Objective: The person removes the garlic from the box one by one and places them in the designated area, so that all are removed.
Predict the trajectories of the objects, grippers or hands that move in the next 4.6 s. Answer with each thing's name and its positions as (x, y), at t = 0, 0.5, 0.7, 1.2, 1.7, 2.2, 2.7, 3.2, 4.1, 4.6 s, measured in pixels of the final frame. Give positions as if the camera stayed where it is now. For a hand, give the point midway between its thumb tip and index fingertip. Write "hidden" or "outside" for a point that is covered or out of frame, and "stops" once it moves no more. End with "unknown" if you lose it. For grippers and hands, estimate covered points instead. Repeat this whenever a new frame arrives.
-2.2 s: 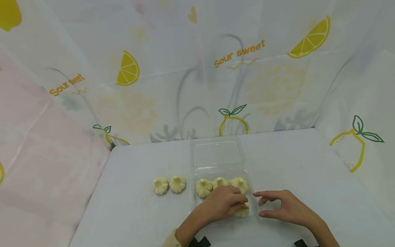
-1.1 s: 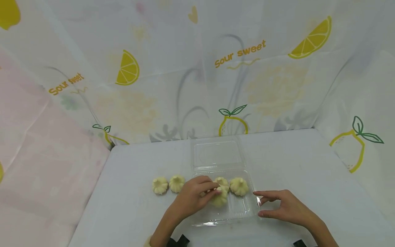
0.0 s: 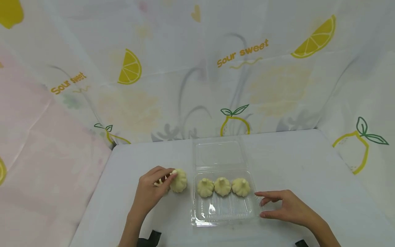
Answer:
white garlic bulb: (179, 179) (159, 175) (153, 176) (143, 179) (143, 182) (145, 186) stops
left hand: (172, 177) (148, 172) (142, 172) (133, 174) (134, 178) (136, 181) (139, 180) (156, 180) (179, 179) (188, 179)

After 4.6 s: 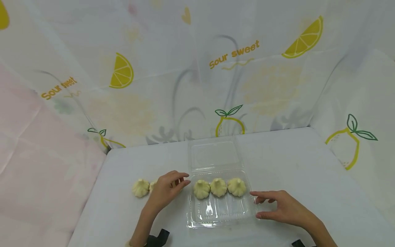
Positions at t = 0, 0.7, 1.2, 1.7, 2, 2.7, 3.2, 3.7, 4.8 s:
white garlic bulb: (202, 189) (202, 189) (202, 189) (202, 189) (202, 189) (202, 188) (199, 187) (194, 188) (177, 198)
left hand: (184, 181) (194, 182) (197, 183) (200, 183) (199, 185) (197, 186) (193, 185) (186, 186) (169, 194)

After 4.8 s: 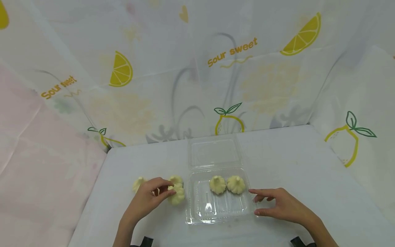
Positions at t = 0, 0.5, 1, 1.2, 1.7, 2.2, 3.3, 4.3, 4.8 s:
white garlic bulb: (177, 196) (174, 198) (172, 200) (172, 201) stops
left hand: (169, 192) (167, 197) (166, 199) (166, 199) (167, 200) (173, 196) (190, 181) (201, 176) (204, 175)

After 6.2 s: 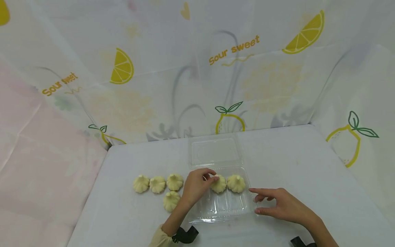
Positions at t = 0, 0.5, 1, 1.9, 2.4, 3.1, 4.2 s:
white garlic bulb: (218, 184) (219, 184) (218, 183) (210, 179) (202, 175) (189, 173) (165, 177)
left hand: (212, 177) (212, 179) (212, 178) (202, 174) (192, 172) (179, 169) (154, 173)

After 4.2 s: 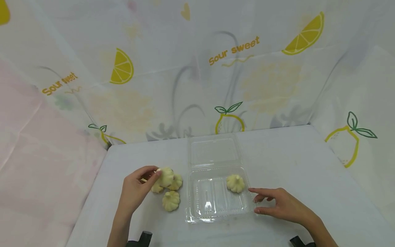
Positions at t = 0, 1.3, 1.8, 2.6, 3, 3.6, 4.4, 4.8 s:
white garlic bulb: (165, 177) (151, 194) (153, 200) stops
left hand: (154, 172) (142, 189) (144, 196) (147, 198) (150, 196) (165, 188) (183, 178) (189, 175)

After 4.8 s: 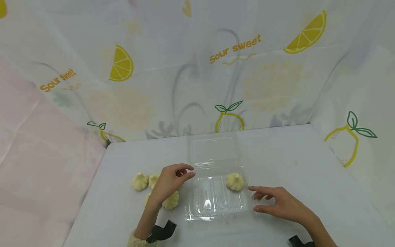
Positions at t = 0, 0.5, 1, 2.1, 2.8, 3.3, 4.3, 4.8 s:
left hand: (189, 174) (198, 173) (204, 171) (214, 170) (223, 173) (227, 176) (237, 179) (237, 182)

